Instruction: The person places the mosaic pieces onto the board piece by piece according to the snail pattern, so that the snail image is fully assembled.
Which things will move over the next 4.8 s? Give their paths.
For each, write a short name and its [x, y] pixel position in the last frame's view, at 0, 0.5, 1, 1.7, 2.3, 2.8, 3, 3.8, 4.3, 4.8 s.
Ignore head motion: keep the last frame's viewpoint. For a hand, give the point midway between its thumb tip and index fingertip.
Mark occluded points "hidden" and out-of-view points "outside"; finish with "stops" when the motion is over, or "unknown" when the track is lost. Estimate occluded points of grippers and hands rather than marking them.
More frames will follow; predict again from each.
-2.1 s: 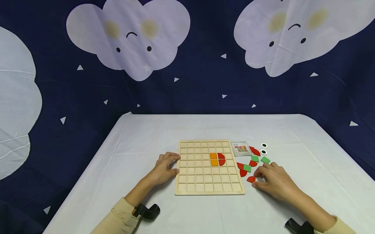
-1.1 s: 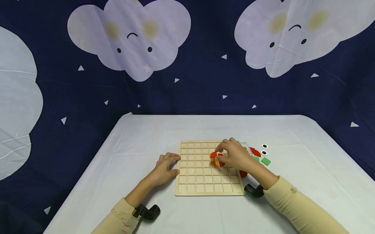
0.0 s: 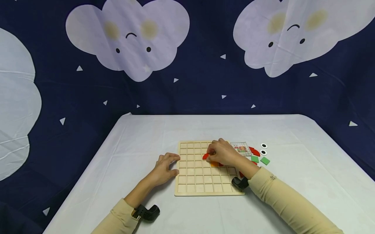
red quarter-circle tile: [240, 166] [240, 166] [240, 166] [240, 166] [239, 166] [241, 164] [241, 164] [231, 161] [206, 159] [205, 162]
right hand: [207, 158] [208, 156] [230, 158] [243, 164] [241, 166] [243, 164] [244, 166] [234, 163] [209, 162] [208, 164]

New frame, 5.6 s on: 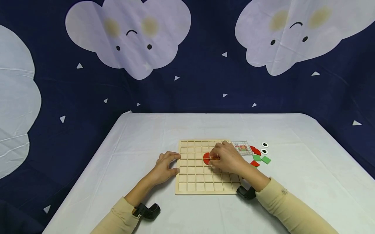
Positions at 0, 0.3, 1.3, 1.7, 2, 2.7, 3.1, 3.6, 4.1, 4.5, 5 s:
green square tile: [266, 160] [266, 160] [266, 159] [266, 159] [266, 159] [257, 158] [239, 161] [219, 167] [216, 169] stops
right hand: [211, 161] [220, 157] [266, 159] [267, 161] [268, 161] [260, 159] [241, 162] [220, 169] [217, 171] [216, 172] [221, 166]

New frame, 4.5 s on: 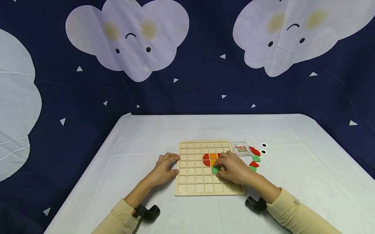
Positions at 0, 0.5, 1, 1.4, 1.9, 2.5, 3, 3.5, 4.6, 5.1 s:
red quarter-circle tile: [257, 153] [257, 153] [256, 151] [256, 150] [256, 152] [256, 152] [248, 154] [227, 166] [223, 170] [223, 170]
right hand: [216, 172] [221, 167] [246, 152] [253, 150] [256, 152] [258, 153] [249, 155] [229, 168] [224, 171] [226, 169]

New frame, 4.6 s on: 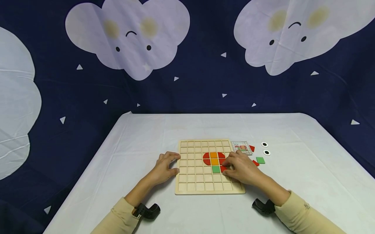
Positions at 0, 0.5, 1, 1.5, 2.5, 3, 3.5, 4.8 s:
green square tile: [261, 160] [261, 160] [261, 160] [261, 160] [259, 159] [231, 162] [211, 167] [207, 168]
right hand: [224, 170] [227, 168] [249, 160] [259, 161] [260, 160] [233, 164] [211, 169] [208, 169]

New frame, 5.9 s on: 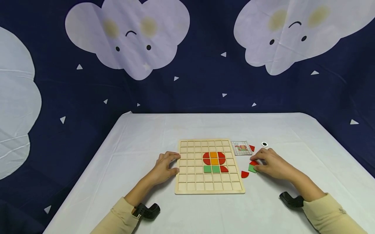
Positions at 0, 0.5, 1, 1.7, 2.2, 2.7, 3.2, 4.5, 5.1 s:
red quarter-circle tile: [254, 163] [256, 164] [255, 162] [223, 162] [204, 168] [199, 169] stops
right hand: [254, 164] [258, 166] [258, 164] [225, 165] [206, 171] [201, 172] [201, 171] [235, 163] [252, 169]

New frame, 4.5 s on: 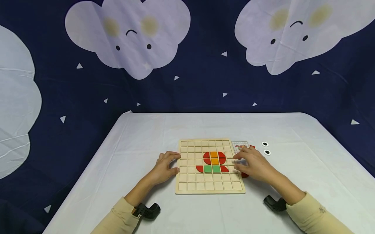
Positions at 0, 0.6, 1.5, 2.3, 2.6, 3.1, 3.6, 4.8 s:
green square tile: hidden [254, 169] [253, 168] [210, 159] [200, 160] stops
right hand: [236, 163] [252, 169] [253, 170] [210, 161] [199, 162] [198, 163] [199, 162] [252, 180]

